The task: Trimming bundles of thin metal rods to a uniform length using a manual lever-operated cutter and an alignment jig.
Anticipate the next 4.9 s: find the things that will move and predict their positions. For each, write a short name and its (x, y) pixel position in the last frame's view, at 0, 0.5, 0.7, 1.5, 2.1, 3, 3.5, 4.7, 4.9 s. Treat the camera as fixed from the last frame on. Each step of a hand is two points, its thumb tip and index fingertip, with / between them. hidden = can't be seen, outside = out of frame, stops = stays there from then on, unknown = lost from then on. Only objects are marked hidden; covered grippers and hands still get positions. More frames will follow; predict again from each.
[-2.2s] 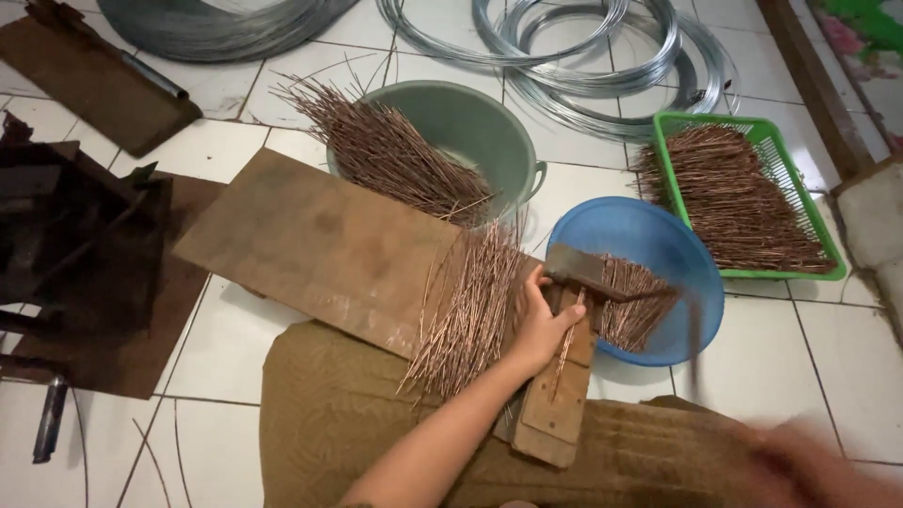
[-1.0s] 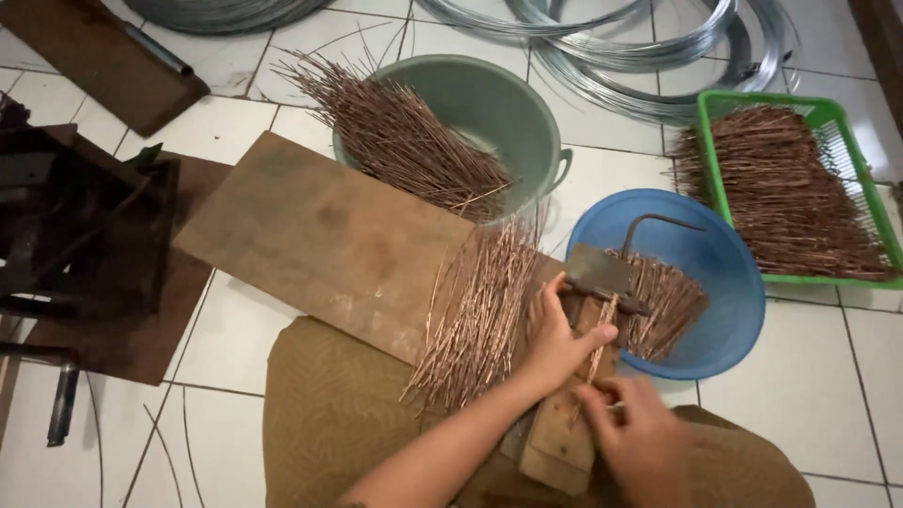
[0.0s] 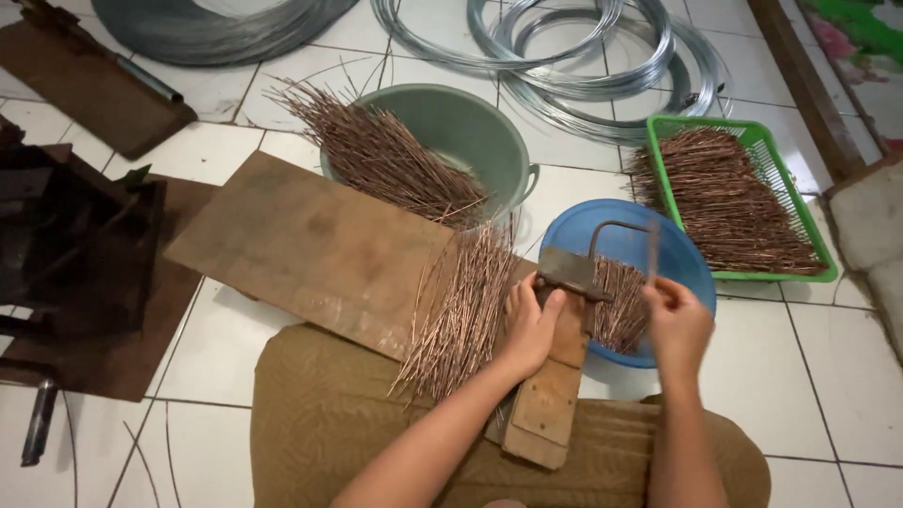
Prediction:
small bundle of copper rods: hidden hidden hidden (517, 256) (581, 254) (570, 240) (546, 252) (631, 289) (635, 287)
left hand: (562, 291)/(538, 274) (479, 292)/(465, 269) (464, 286)/(447, 293) (517, 222)/(534, 220) (580, 270)/(594, 264) (580, 247)/(590, 237) (551, 246)/(555, 229) (649, 305)/(654, 282) (650, 304)/(660, 289)
right hand: (637, 293)/(647, 287) (626, 314)/(641, 319) (628, 313)/(638, 315) (628, 313)/(633, 311) (629, 305)/(632, 301) (650, 296)/(634, 291) (622, 313)/(587, 307) (588, 330)/(585, 323) (589, 335)/(589, 329)

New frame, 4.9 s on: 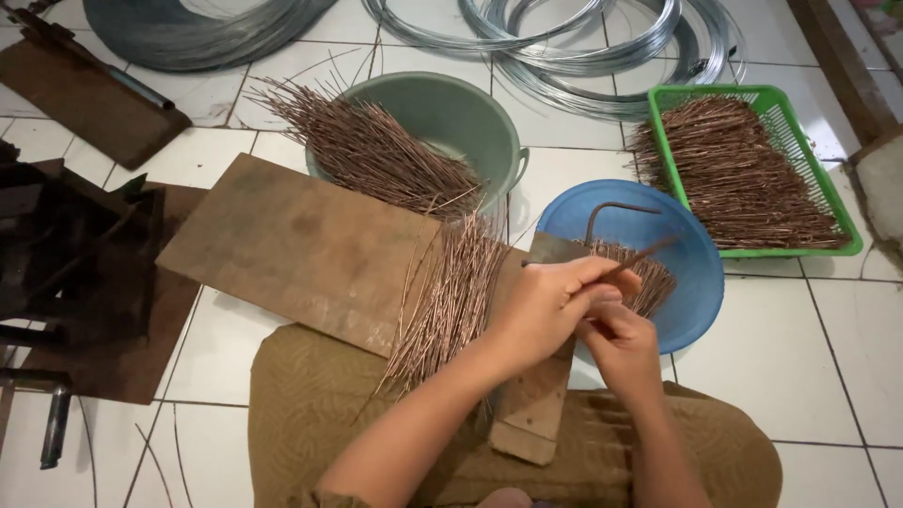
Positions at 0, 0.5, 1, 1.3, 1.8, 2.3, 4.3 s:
bent metal cutter lever: (600, 206) (600, 206) (600, 206) (600, 206) (600, 206) (600, 206) (628, 345)
small bundle of copper rods: (615, 272) (626, 223) (596, 207) (576, 214) (573, 261) (575, 260) (551, 334)
left hand: (622, 292)/(632, 275) (640, 220)/(648, 196) (629, 175)/(622, 159) (591, 204)/(589, 193) (588, 246)/(585, 239) (565, 304)/(521, 252) (565, 309)/(511, 253)
right hand: (576, 324)/(575, 317) (603, 258)/(601, 247) (580, 228)/(581, 225) (574, 231)/(572, 237) (584, 212)/(578, 207) (579, 216)/(575, 211) outside/(641, 494)

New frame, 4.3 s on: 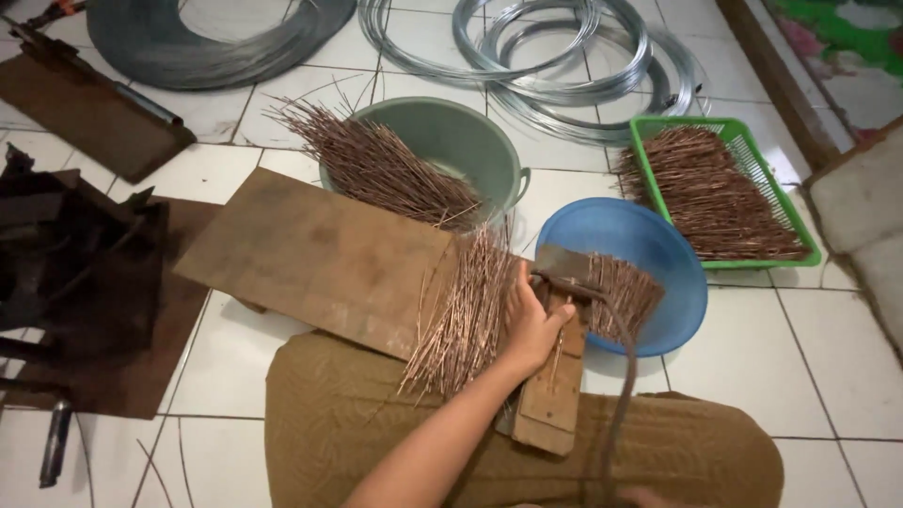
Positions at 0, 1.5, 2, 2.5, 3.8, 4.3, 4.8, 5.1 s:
bent metal cutter lever: (628, 346) (592, 220) stops
small bundle of copper rods: (562, 336) (566, 315) (575, 299) (651, 274) hidden hidden hidden hidden
small bundle of copper rods: hidden hidden hidden hidden hidden hidden (457, 286) (496, 264)
left hand: (574, 312)/(521, 263) (573, 304)/(563, 309) (562, 297)/(550, 300) (560, 301)/(546, 294) (470, 311)/(464, 313) (471, 312)/(466, 312) (462, 302)/(458, 301) (502, 269)/(509, 258)
right hand: outside/(645, 488) (553, 364)/(566, 356) (579, 337)/(581, 330) (635, 294)/(650, 292) (620, 312)/(623, 312) (618, 311)/(621, 312) stops

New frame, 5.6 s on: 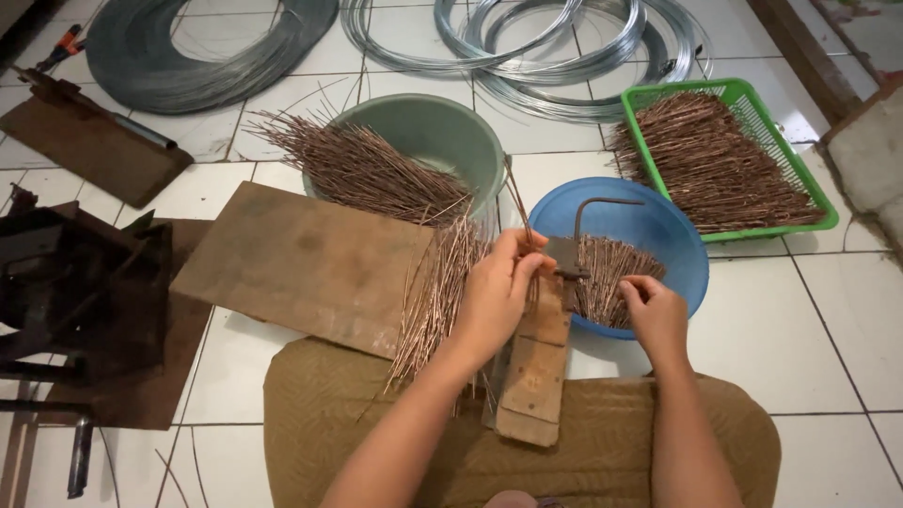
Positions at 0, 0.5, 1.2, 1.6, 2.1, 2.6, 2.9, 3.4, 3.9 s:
small bundle of copper rods: (525, 233) (540, 281) (579, 275) (588, 257) (593, 136) (566, 191) (555, 195) (561, 230) (560, 249)
left hand: (540, 255)/(543, 246) (545, 275)/(530, 230) (597, 290)/(606, 243) (587, 259)/(597, 249) (603, 138)/(598, 126) (578, 169)/(575, 161) (561, 173)/(559, 168) (570, 210)/(568, 203) (571, 233)/(561, 223)
right hand: (621, 286)/(621, 283) (607, 278)/(609, 262) (574, 300)/(569, 312) (563, 301)/(562, 297) (569, 198)/(559, 205) (558, 220)/(552, 222) (572, 200)/(561, 205) (577, 197)/(571, 196) (566, 204)/(564, 201)

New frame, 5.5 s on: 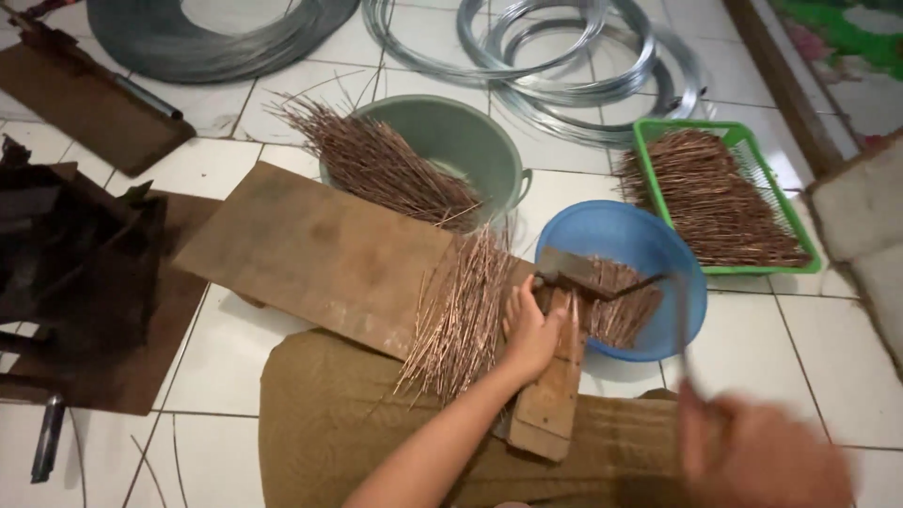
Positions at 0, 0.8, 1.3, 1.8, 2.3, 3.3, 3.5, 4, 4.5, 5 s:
bent metal cutter lever: (679, 282) (647, 215) (635, 189) (589, 224) stops
small bundle of copper rods: (574, 332) (554, 355) (558, 342) (555, 341) (563, 331) (640, 258) (640, 311) hidden hidden hidden
left hand: (563, 310)/(528, 277) (570, 319)/(529, 278) (572, 315)/(530, 277) (569, 314)/(529, 283) (575, 321)/(562, 322) (596, 366)/(547, 287) (582, 359)/(548, 290) (532, 312)/(516, 287) (457, 304)/(450, 307) (446, 291)/(447, 290)

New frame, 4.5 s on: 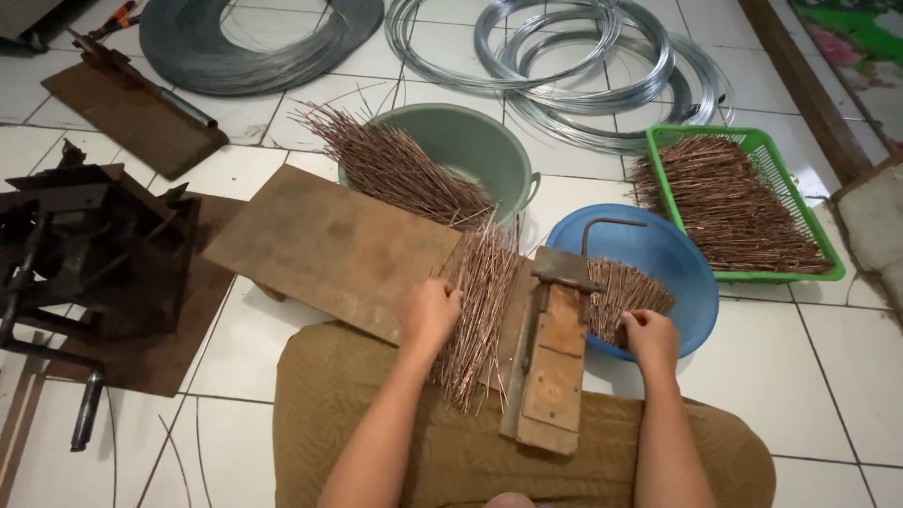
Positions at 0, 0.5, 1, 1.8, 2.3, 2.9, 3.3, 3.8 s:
small bundle of copper rods: hidden (454, 266) (447, 251) (555, 242) (554, 237) (565, 272) (603, 280) (604, 264)
left hand: (465, 298)/(459, 301) (454, 285)/(455, 284) (446, 262)/(451, 256) (560, 250)/(566, 225) (565, 254)/(570, 241) (577, 269)/(581, 250) (616, 289)/(633, 261) (613, 271)/(624, 261)
right hand: (622, 314)/(626, 316) (622, 315)/(626, 314) (622, 316)/(624, 314) (619, 316)/(621, 313) (616, 315)/(615, 311) (598, 322)/(564, 330) (576, 339)/(574, 332) (571, 307)/(575, 301)

